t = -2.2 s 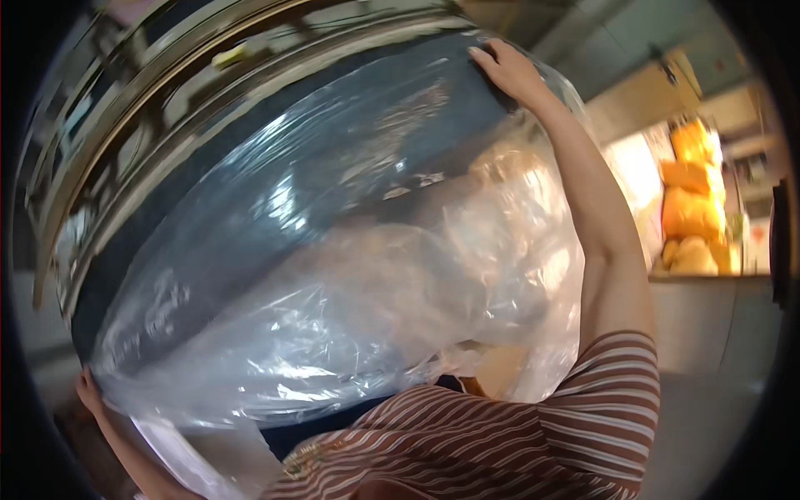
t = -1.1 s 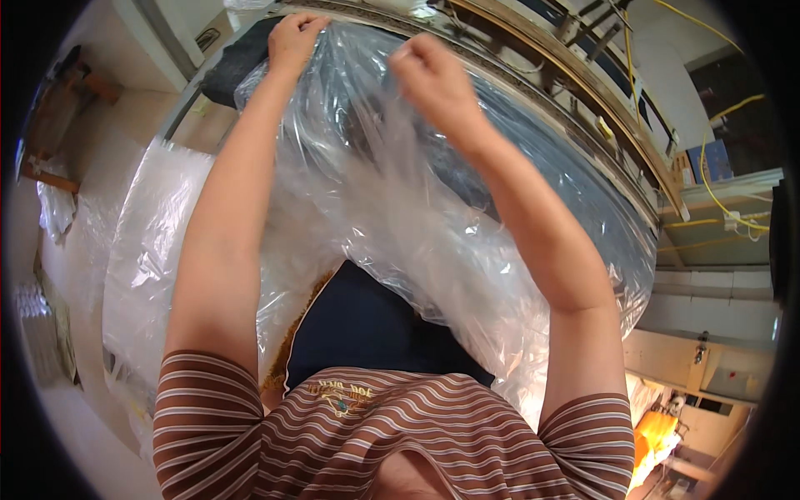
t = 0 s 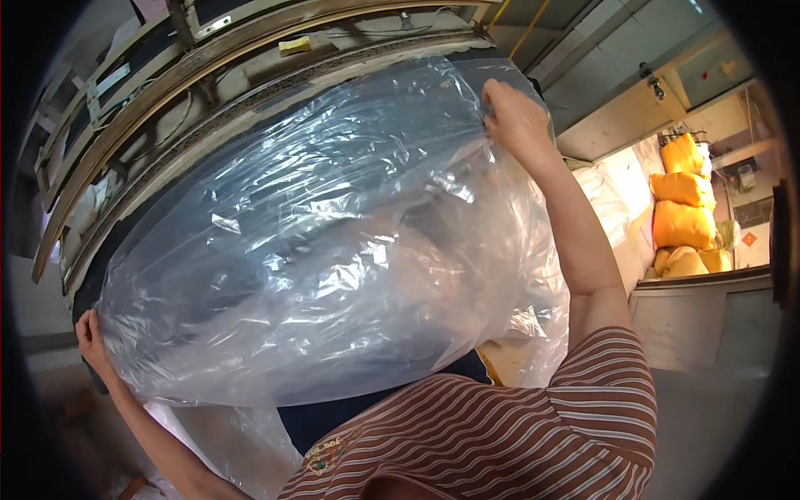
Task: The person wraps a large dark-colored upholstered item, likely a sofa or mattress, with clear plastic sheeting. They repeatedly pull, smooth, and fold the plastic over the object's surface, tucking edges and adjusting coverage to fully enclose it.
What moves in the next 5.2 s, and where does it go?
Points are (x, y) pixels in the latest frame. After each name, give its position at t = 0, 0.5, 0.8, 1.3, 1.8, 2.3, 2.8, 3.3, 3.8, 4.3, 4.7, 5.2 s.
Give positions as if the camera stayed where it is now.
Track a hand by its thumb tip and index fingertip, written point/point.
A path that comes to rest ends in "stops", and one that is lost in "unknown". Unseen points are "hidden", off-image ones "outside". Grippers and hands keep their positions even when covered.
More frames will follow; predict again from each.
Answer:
large clear plastic sheet: (338, 244) (346, 255) (359, 259) (312, 238) (309, 220) (312, 216) (298, 231) (325, 283) (409, 268) (429, 237) (406, 269) (401, 230)
left hand: (90, 315)/(91, 314) (72, 367)/(71, 359) (89, 423)/(84, 414) (56, 350)/(56, 338) (73, 253)/(76, 255) (66, 280)/(71, 277) unknown
right hand: (492, 112)/(492, 101) (438, 112)/(442, 87) (433, 86)/(435, 75) (469, 16)/(467, 11) (441, 34)/(445, 36) (456, 25)/(467, 32) (432, 61)/(422, 74) (371, 139)/(356, 133) (420, 164)/(391, 124) (452, 93)/(454, 83) (578, 211)/(578, 207) (508, 69)/(515, 61)

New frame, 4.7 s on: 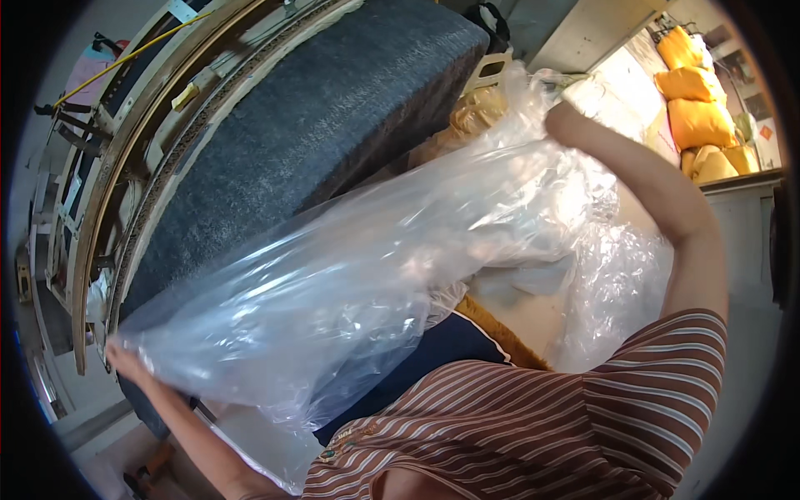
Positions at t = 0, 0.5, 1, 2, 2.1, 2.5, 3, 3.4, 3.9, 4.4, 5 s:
large clear plastic sheet: (362, 269) (359, 224) (252, 312) (201, 398) (222, 383) (282, 298) (322, 246) (318, 271) (314, 303) (247, 309) (235, 292)
left hand: (112, 340)/(109, 337) (140, 419)/(139, 421) (115, 415)/(115, 416) (115, 380)/(117, 375) (116, 375)/(119, 370) (116, 381)/(119, 383) (151, 439)/(150, 440) (153, 464)/(155, 459) outside (116, 409)/(117, 409) (106, 357)/(108, 358)
right hand: (561, 136)/(560, 132) (401, 11)/outside outside/(399, 6) (196, 352)/(179, 376) (640, 56)/(605, 38) unknown

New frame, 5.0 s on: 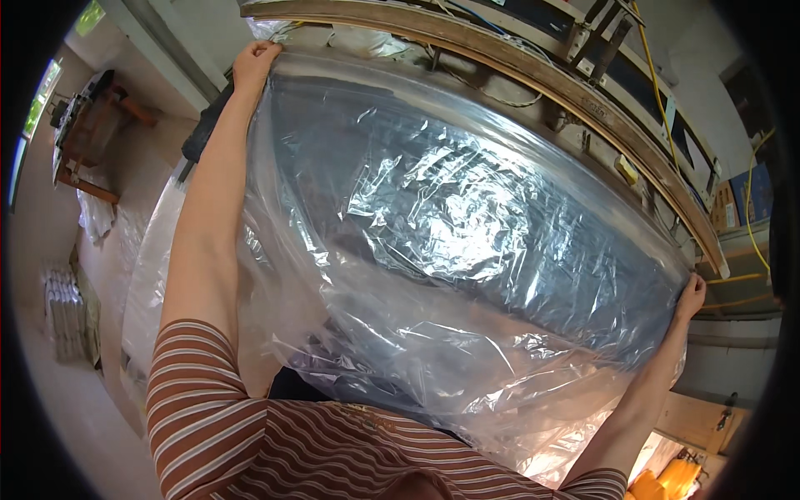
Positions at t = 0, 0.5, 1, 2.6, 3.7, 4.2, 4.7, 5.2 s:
large clear plastic sheet: (438, 244) (430, 241) (513, 312) (469, 330) (488, 265) (490, 289) (480, 317) (413, 373)
left hand: (278, 46)/(274, 49) (229, 46)/(235, 47) (186, 63)/(180, 50) (179, 193)/(184, 186) (305, 50)/(293, 55) (259, 84)/(257, 82) (494, 396)/(511, 381) (107, 225)/(113, 210)
right hand: (695, 272)/(695, 276) (705, 283)/(702, 277) (660, 323)/(675, 315) (674, 248)/(671, 244) (684, 251)/(685, 260) (647, 276)/(646, 278) (667, 309)/(667, 309) (584, 425)/(592, 403)

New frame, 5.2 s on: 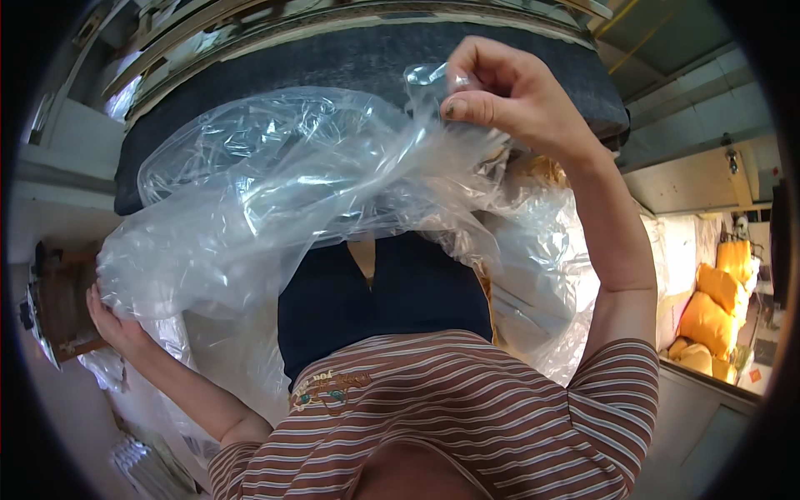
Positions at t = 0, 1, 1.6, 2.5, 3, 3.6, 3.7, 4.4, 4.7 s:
large clear plastic sheet: (312, 194) (429, 157) (405, 98) (434, 127) (464, 134) (488, 133) (502, 137) (602, 176) (608, 213)
left hand: (86, 283)/(87, 276) (126, 117)/(131, 118) (101, 170)/(97, 172) (211, 73)/(198, 72) (220, 68)/(208, 67) (548, 180)/(565, 164) (569, 216)/(589, 199) (603, 275)/(608, 246) (621, 163)/(626, 162)
right hand: (455, 99)/(451, 86) (652, 144)/(654, 148) (593, 59)/(600, 63) (552, 222)/(562, 235) (579, 281)/(576, 277) (633, 278)/(626, 279) (633, 275)/(627, 277) (637, 242)/(640, 243) (628, 262)/(628, 248)

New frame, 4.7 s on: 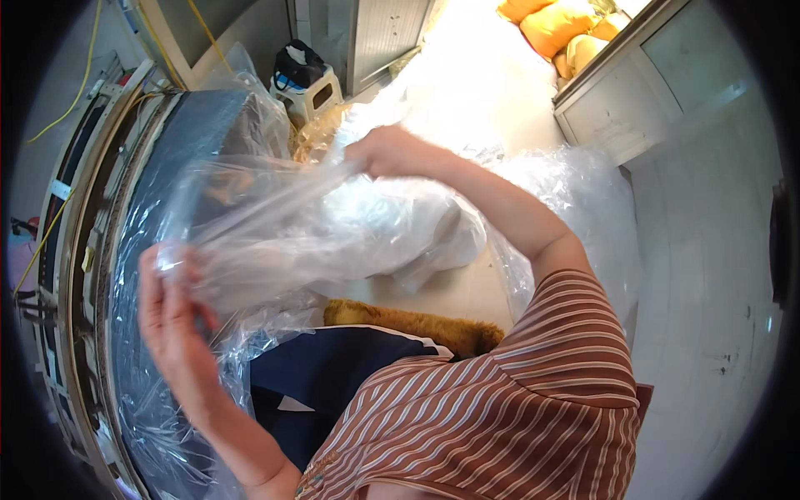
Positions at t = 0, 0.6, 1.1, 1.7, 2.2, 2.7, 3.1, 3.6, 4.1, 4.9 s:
large clear plastic sheet: (262, 237) (182, 476) (222, 474) (219, 491) (215, 497) (208, 485) (216, 487) (224, 406) (213, 364) (242, 361)
right hand: (366, 173)/(352, 164) outside (208, 442)/(174, 448) (192, 429)/(162, 426) (156, 422)/(139, 423) (158, 422)/(146, 411) (167, 448)/(159, 443) (324, 274)/(330, 264) (157, 141)/(153, 127) (167, 205)/(161, 183)

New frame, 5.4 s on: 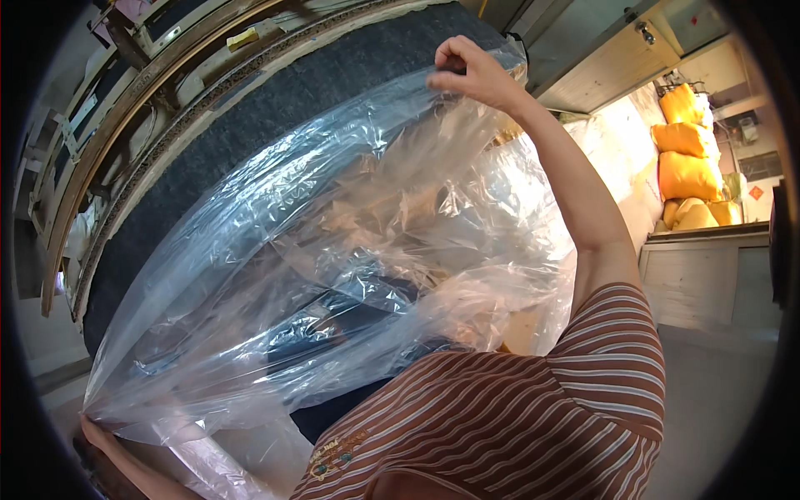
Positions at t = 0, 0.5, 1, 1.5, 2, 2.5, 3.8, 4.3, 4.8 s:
large clear plastic sheet: (344, 256) (335, 272) (324, 273) (335, 268) (332, 277) (312, 302) (295, 286) (258, 286) (237, 245)
left hand: (79, 409)/(84, 404) (83, 402)/(89, 398) (67, 404)/(71, 400) stops
right hand: (433, 81)/(441, 69) (448, 159)/(461, 138) (473, 120)/(463, 129) (529, 187)/(509, 169) (420, 129)/(416, 130) (388, 196)/(385, 166) (357, 98)/(360, 91) (337, 36)/(334, 35) outside

